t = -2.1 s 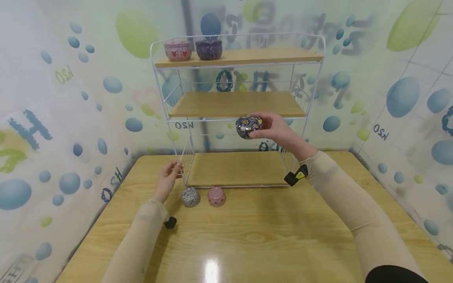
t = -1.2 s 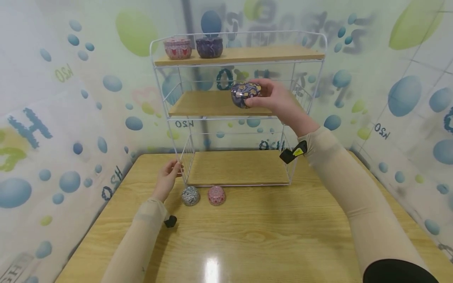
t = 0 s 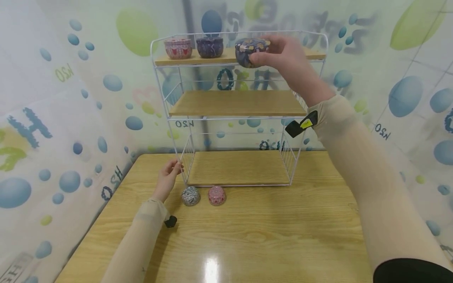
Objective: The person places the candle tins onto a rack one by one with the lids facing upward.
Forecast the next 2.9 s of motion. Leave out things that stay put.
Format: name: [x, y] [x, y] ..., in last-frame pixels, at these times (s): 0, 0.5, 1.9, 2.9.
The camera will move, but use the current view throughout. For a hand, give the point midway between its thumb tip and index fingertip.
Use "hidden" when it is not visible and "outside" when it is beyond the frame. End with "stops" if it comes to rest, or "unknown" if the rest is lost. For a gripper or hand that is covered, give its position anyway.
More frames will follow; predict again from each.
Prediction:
dark blue and gold floral candle tin: [252, 52] [252, 40] [247, 47] [244, 47]
right hand: [251, 47] [247, 37] [242, 52] [243, 50]

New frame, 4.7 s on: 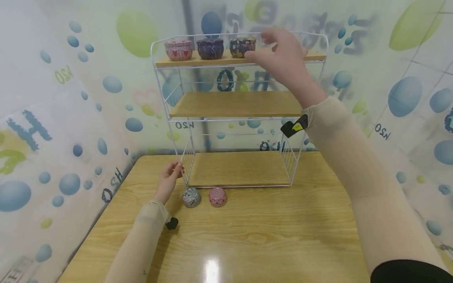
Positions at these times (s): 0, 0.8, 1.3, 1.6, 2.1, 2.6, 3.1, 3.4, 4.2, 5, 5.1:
right hand: [250, 42] [239, 123] [228, 159] [225, 170] [218, 185] [215, 192] [212, 194] stops

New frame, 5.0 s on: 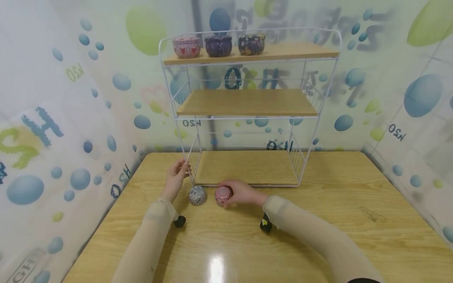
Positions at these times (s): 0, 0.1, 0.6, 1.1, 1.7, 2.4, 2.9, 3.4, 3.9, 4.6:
pink candle tin with red hearts: [224, 196] [224, 196] [223, 187] stops
right hand: [217, 196] [217, 196] [217, 187] stops

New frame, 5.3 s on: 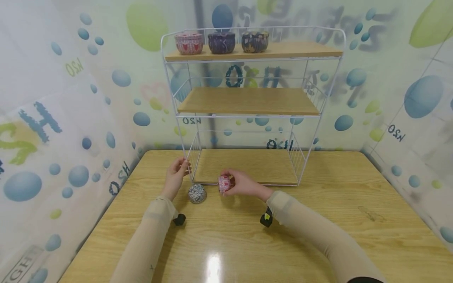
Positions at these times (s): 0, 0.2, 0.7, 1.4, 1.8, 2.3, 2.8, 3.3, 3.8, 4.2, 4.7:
pink candle tin with red hearts: [226, 184] [227, 184] [227, 184] [225, 184] [227, 181] [231, 179] [238, 173] [242, 167] [250, 155] [254, 145] [260, 136]
right hand: [218, 185] [217, 186] [218, 185] [219, 185] [222, 183] [225, 180] [233, 174] [239, 167] [246, 156] [250, 147] [256, 137]

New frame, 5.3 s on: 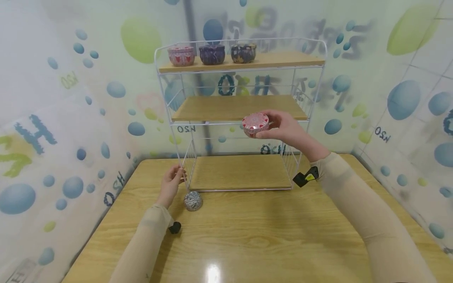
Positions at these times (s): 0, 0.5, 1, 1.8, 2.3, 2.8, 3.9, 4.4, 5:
pink candle tin with red hearts: [256, 124] [256, 109] [261, 98] [275, 67] [281, 45] [280, 44] [276, 52] stops
right hand: [252, 126] [252, 109] [258, 97] [270, 65] [278, 42] [271, 48] [266, 53] [281, 38] [249, 106]

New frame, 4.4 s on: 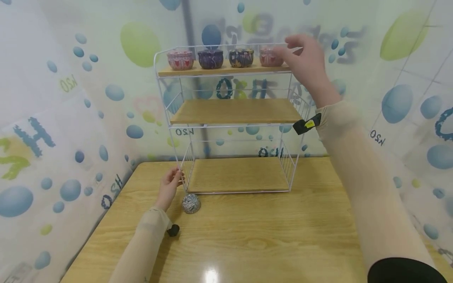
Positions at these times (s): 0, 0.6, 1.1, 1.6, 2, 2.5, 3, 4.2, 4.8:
right hand: [277, 43] [246, 109] [226, 163] [210, 186] [199, 193] [188, 196] [185, 200] [184, 204] [189, 200]

